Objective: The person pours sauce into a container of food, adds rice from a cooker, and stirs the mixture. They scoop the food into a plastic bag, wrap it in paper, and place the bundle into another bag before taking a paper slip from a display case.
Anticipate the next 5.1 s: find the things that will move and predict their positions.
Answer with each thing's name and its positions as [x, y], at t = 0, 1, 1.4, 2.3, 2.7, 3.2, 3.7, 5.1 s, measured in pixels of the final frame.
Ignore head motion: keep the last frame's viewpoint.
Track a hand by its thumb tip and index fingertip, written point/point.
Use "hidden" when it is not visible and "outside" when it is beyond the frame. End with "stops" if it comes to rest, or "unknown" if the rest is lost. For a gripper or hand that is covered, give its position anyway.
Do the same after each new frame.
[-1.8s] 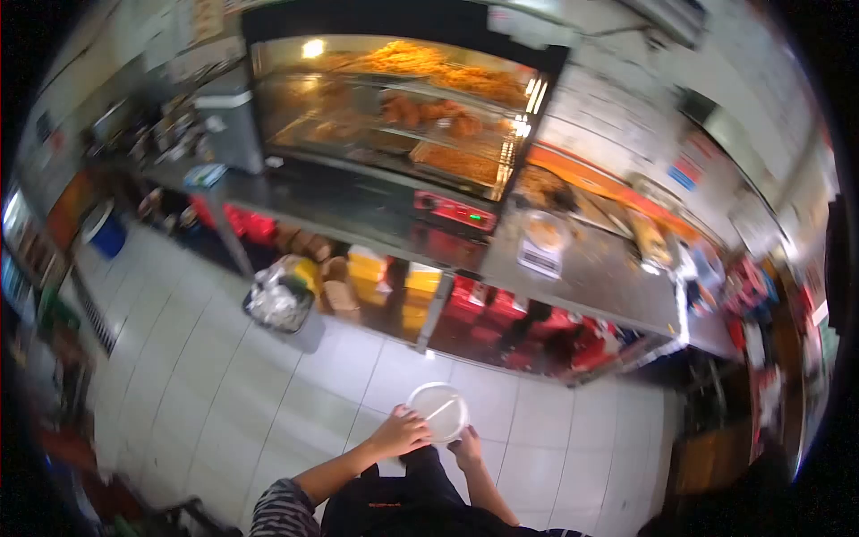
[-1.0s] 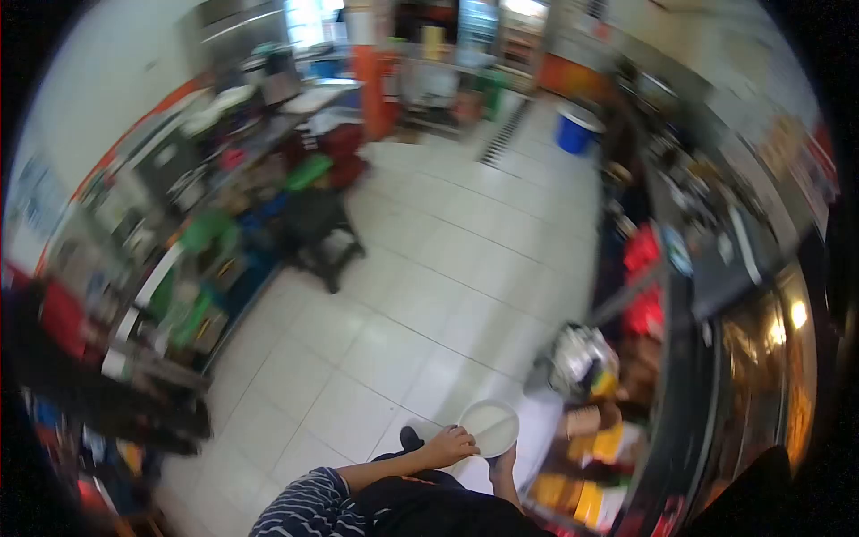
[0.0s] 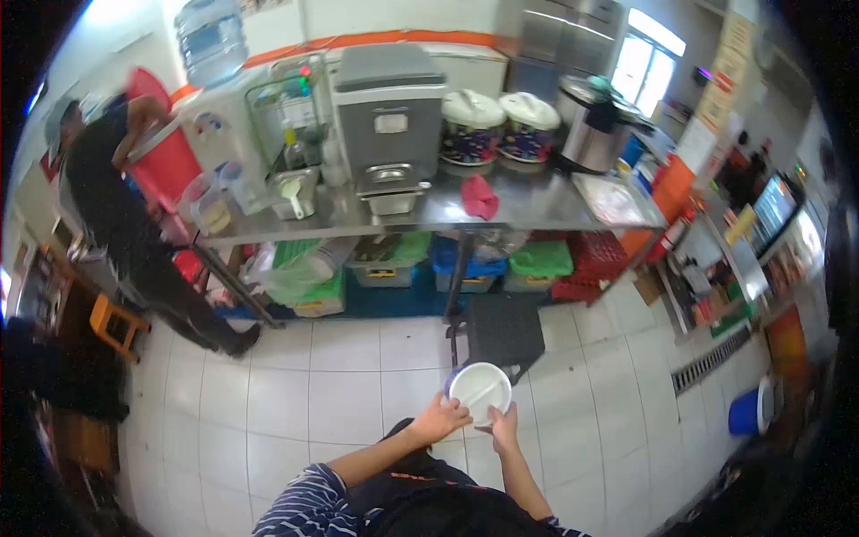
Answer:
blue paper bowl with white inside: [479, 396] [521, 175] stops
round divided plastic insert: [479, 393] [525, 170] stops
steel pan of orange food: [392, 196] [409, 190] [410, 183] [411, 192] stops
square steel pan lid: [391, 177] [391, 177] [443, 156] [461, 167] stops
clear packet of orange sauce: hidden hidden [407, 189] [407, 189] [407, 191] [408, 194] [412, 167] [415, 173]
left hand: [457, 427]/[469, 422] [387, 187]/[377, 194] [385, 183]/[391, 188] [380, 172]/[375, 170] [379, 174]/[378, 174] [374, 176]/[373, 175] [421, 171]/[427, 176] [413, 178]/[423, 184]
right hand: [491, 407]/[500, 402] [449, 155]/[449, 148] [449, 157]/[444, 151] [448, 154]/[450, 156] [420, 189]/[421, 188] [416, 191]/[420, 191] [422, 159]/[425, 164] [419, 173]/[425, 179]

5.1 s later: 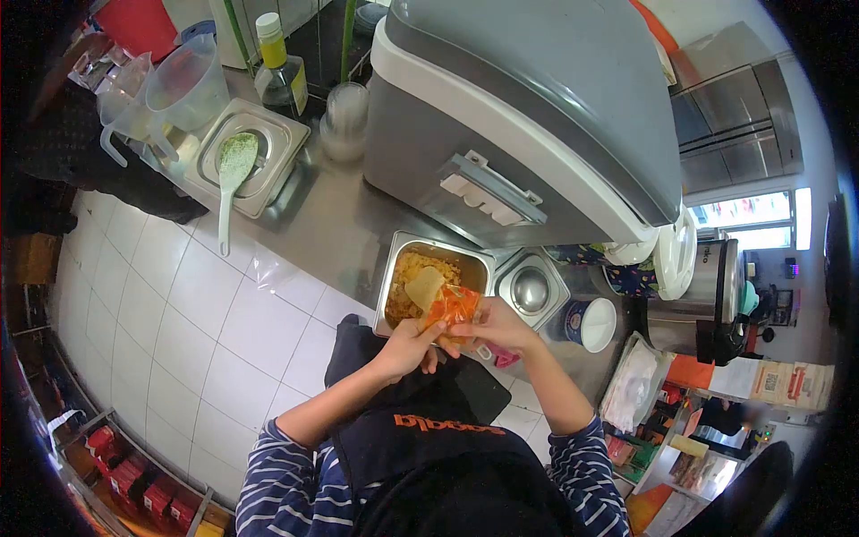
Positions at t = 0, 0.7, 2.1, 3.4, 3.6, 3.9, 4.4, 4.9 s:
clear packet of orange sauce: [452, 311] [463, 322] [469, 314] [459, 309] [454, 307] [457, 306] [457, 322] [274, 168]
left hand: [442, 321]/[450, 334] [462, 323]/[463, 337] [454, 300]/[465, 303] [446, 287]/[459, 293] [448, 287]/[456, 288] [445, 291]/[459, 293] [444, 322]/[441, 326] [249, 175]/[250, 175]
right hand: [458, 316]/[460, 325] [475, 321]/[480, 322] [465, 290]/[472, 295] [468, 281]/[472, 284] [464, 289]/[468, 293] [476, 280]/[482, 283] [487, 309]/[487, 313] [501, 355]/[501, 347]

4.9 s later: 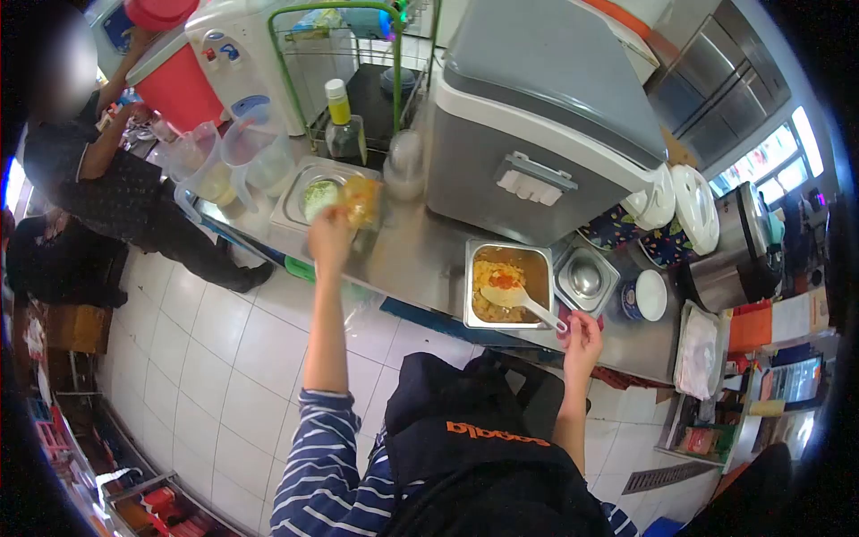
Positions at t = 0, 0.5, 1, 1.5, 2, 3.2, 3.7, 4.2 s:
steel pan of orange food: [510, 285] [507, 286] [672, 330] [688, 332] stops
teal rice scoop: [774, 228] [774, 228] [774, 228] [774, 228] [793, 243] [760, 249] [750, 244] [739, 238]
steel rice cooker lid with black handle: [761, 235] [761, 235] [761, 235] [761, 235] [760, 240] [788, 205] stops
left hand: [341, 207]/[339, 210] [469, 285]/[464, 290] [663, 320]/[659, 317] [686, 334]/[681, 329] [764, 288]/[773, 293] [825, 230]/[829, 224] unknown
right hand: [574, 317]/[572, 313] [611, 319]/[611, 314] [714, 356]/[715, 355] [776, 304]/[775, 309] [789, 261]/[789, 255] [766, 254]/[766, 249] unknown

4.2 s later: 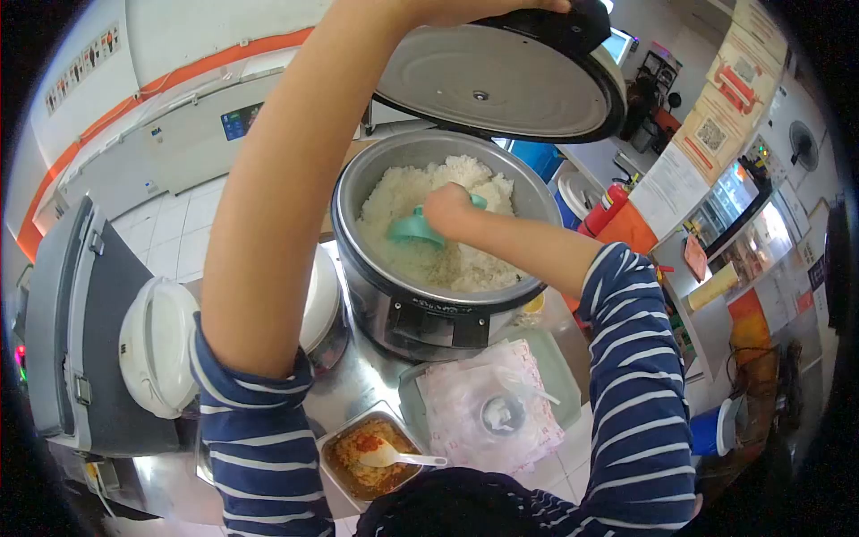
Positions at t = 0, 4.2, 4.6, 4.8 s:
teal rice scoop: [417, 231] hidden [471, 221] [464, 195]
steel rice cooker lid with black handle: [490, 74] hidden [501, 75] [511, 91]

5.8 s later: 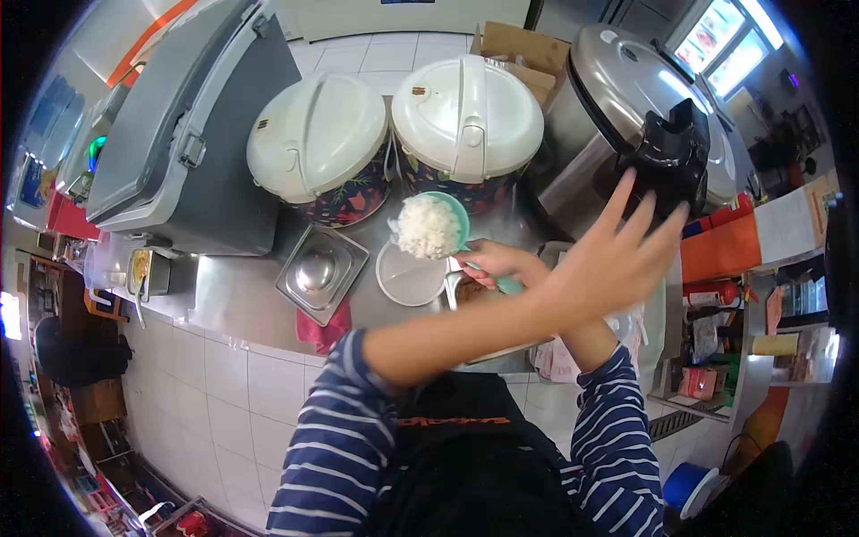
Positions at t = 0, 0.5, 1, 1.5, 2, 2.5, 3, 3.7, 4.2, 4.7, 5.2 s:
round divided plastic insert: [411, 271] [418, 275] [392, 296] [391, 265] [351, 294] [333, 303] [332, 296] [406, 280] [379, 267] stops
steel pan of orange food: [481, 295] [481, 295] [481, 295] [481, 295] [481, 295] [481, 295] [481, 295] [481, 295] [497, 306] [495, 310] [498, 313]
white plastic rice paddle: [528, 321] [528, 321] [528, 321] [528, 321] [528, 321] [528, 321] [528, 321] [528, 321] [519, 316] [488, 299] [491, 313]
teal rice scoop: [438, 224] [482, 211] [491, 224] [468, 254] [441, 265] [402, 296] [419, 283] [679, 82] [676, 74] stops
left hand: [658, 264]/[670, 240] [407, 284]/[406, 279] [370, 298]/[373, 299] [379, 266]/[390, 270] [335, 300]/[350, 292] [321, 315]/[321, 311] [321, 308]/[320, 304] [437, 307]/[419, 267] [455, 319]/[457, 316] [457, 326]/[457, 325] [464, 339]/[462, 337]
right hand: [455, 260]/[464, 269] [489, 251]/[497, 261] [495, 269]/[499, 282] [479, 298]/[481, 306] [466, 278]/[478, 271] [422, 303]/[410, 274] [440, 287]/[442, 272] [727, 123]/[727, 108] [532, 326]/[535, 322] [512, 305]/[514, 308] [505, 305]/[508, 306]

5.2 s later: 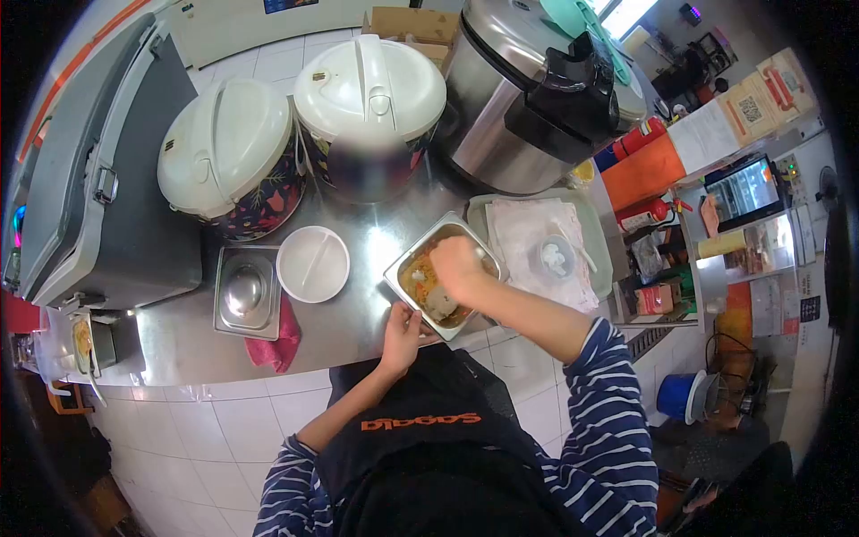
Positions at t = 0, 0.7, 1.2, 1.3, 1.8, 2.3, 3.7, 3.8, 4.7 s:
steel pan of orange food: [443, 277] [447, 276] [441, 263] [436, 264] [435, 267] [439, 268] [436, 261] stops
white plastic rice paddle: [436, 278] [449, 290] [432, 269] [426, 300] [447, 241] [432, 274] [445, 285] [453, 266] [464, 249]
left hand: [418, 310]/[416, 309] [421, 311]/[418, 310] [420, 303]/[418, 303] [416, 307]/[413, 307] [416, 305]/[414, 303] [417, 303]/[416, 301] [409, 295]/[408, 291] [411, 296]/[408, 293] [231, 345]/[227, 341]
right hand: [448, 265]/[452, 266] [463, 298]/[467, 299] [435, 298]/[439, 297] [438, 318]/[442, 317] [461, 261]/[465, 262] [447, 283]/[457, 281] [445, 285]/[457, 285] [453, 270]/[468, 268] [470, 251]/[476, 249]

